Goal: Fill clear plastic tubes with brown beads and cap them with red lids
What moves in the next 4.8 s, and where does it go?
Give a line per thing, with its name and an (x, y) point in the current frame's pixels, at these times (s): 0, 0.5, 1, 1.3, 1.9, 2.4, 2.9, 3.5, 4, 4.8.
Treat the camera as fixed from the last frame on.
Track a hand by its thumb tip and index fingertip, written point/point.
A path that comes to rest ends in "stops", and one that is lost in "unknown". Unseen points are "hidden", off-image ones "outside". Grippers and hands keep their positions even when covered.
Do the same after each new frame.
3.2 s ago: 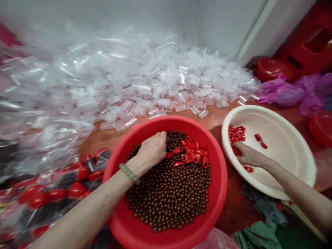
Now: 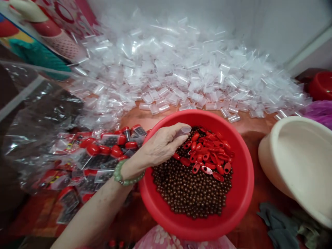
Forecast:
clear plastic tube: (184, 129) (169, 152) (171, 151) (176, 157) (178, 143) (174, 150) (168, 161) (167, 159) (154, 154) (164, 159)
left hand: (188, 135)/(192, 132) (170, 156)/(178, 150) (175, 154)/(180, 148) (171, 160)/(179, 138) (155, 156)/(161, 133) (154, 148)/(155, 129) (157, 159)/(162, 140) (171, 164)/(176, 146) (162, 159)/(165, 145) (170, 163)/(176, 158)

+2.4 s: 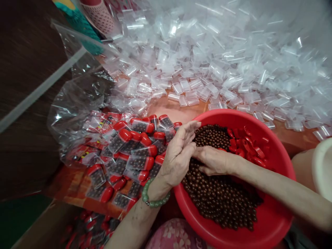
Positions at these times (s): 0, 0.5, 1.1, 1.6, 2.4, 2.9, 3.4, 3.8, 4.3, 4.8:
clear plastic tube: (207, 150) (207, 162) (213, 163) (202, 156) (210, 168) (207, 162) (208, 164) (207, 163) (206, 162) (199, 159)
red lid: hidden hidden hidden hidden (249, 139) (232, 148) (218, 155) (226, 151) (212, 159) (204, 152)
left hand: (195, 145)/(199, 124) (205, 159)/(207, 139) (214, 167)/(218, 147) (211, 160)/(209, 145) (219, 167)/(219, 160) (218, 162)/(217, 155) (218, 167)/(218, 162) (218, 165)/(220, 162) (216, 165)/(215, 168) (212, 160)/(212, 165)
right hand: (198, 167)/(190, 162) (206, 174)/(196, 160) (214, 171)/(204, 169) (228, 146)/(224, 146) (241, 133)/(243, 126) (227, 146)/(223, 137) (221, 155)/(211, 145) (228, 149)/(227, 137) (219, 158)/(215, 152) (207, 174)/(206, 144)

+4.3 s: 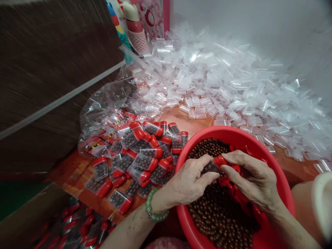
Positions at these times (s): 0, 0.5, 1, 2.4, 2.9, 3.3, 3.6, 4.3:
clear plastic tube: (212, 167) (211, 164) (210, 162) hidden hidden (128, 161) stops
red lid: (220, 162) (216, 158) (213, 155) hidden hidden (132, 151) stops
clear plastic tube: hidden hidden hidden hidden (192, 101) (232, 154) (222, 155) hidden
left hand: (219, 174)/(217, 177) (216, 169)/(215, 174) (218, 168)/(220, 167) (192, 120)/(199, 118) (197, 115)/(198, 112) (239, 160)/(231, 141) (221, 149)/(218, 142) (209, 149)/(210, 137)
right hand: (223, 168)/(220, 161) (209, 182)/(213, 152) (203, 173)/(211, 146) (214, 163)/(211, 154) (236, 148)/(232, 144) (231, 164)/(229, 145) (221, 162)/(218, 150) (200, 180)/(193, 178)

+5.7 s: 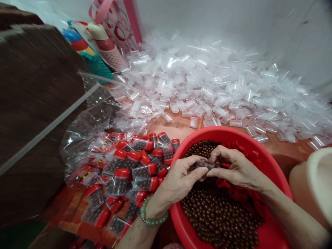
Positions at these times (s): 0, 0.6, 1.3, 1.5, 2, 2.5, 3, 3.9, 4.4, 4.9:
clear plastic tube: (205, 165) (197, 158) (202, 164) (198, 162) (190, 159) (195, 162) (197, 167) (199, 169) (197, 164) (196, 163)
red lid: hidden hidden (234, 152) (232, 145) (218, 154) (207, 162) (225, 144) (202, 151) (199, 155) (199, 156)
left hand: (209, 170)/(212, 170) (208, 170)/(204, 153) (210, 173)/(210, 161) (210, 171)/(208, 161) (204, 162)/(198, 157) (205, 166)/(202, 159) (204, 183)/(209, 158) (200, 175)/(213, 165) (208, 169)/(213, 165) (204, 167)/(211, 158)
right hand: (207, 174)/(212, 169) (228, 181)/(221, 185) (230, 157)/(225, 147) (228, 151)/(225, 142) (214, 160)/(212, 154) (213, 166)/(202, 162) (223, 145)/(225, 139) (199, 154)/(201, 150) (200, 155)/(200, 153) (200, 164)/(197, 155)

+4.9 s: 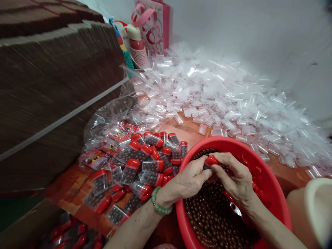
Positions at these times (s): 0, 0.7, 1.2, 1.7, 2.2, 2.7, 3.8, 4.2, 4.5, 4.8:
clear plastic tube: (208, 167) (206, 164) (206, 169) (208, 172) (201, 169) hidden hidden hidden hidden hidden
red lid: (212, 160) (207, 156) (208, 161) (206, 157) (201, 160) hidden hidden hidden hidden hidden
large clear plastic bag: (112, 121) (112, 121) (112, 121) (112, 121) (112, 121) (112, 121) (112, 121) (112, 121) (118, 117) (126, 129)
left hand: (216, 171)/(222, 165) (217, 166)/(225, 163) (218, 171)/(226, 171) (215, 165)/(221, 170) (215, 163)/(217, 164) (163, 155)/(163, 146) (192, 139)/(191, 134) (181, 121)/(181, 118) (172, 118)/(170, 112) (187, 127)/(186, 121)
right hand: (212, 168)/(211, 159) (201, 176)/(207, 150) (202, 178)/(208, 154) (203, 175)/(208, 152) (201, 176)/(203, 153) (219, 159)/(218, 156) (219, 162)/(219, 160) (216, 163)/(216, 163) stops

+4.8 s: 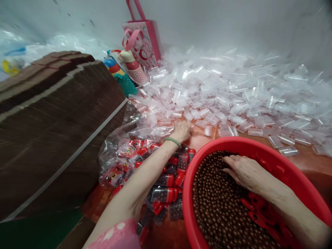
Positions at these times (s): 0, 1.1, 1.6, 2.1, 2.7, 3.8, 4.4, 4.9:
clear plastic tube: hidden (237, 165) (220, 182) (208, 195) (220, 191) (220, 184) stops
clear plastic tube: hidden (216, 148) (219, 159) (221, 168) stops
large clear plastic bag: (130, 147) (130, 140) stops
left hand: (191, 131)/(189, 125) (230, 157)/(225, 152) (228, 156)/(231, 158) (212, 164)/(219, 155) (225, 201)/(222, 169) (226, 190)/(228, 176) (224, 190)/(226, 181) (224, 190)/(225, 186)
right hand: (225, 166)/(226, 167) (239, 167)/(230, 158) (219, 176)/(212, 172) (208, 212)/(197, 194) (227, 214)/(207, 195) (224, 193)/(229, 181) (224, 194)/(228, 183) (226, 195)/(232, 184)

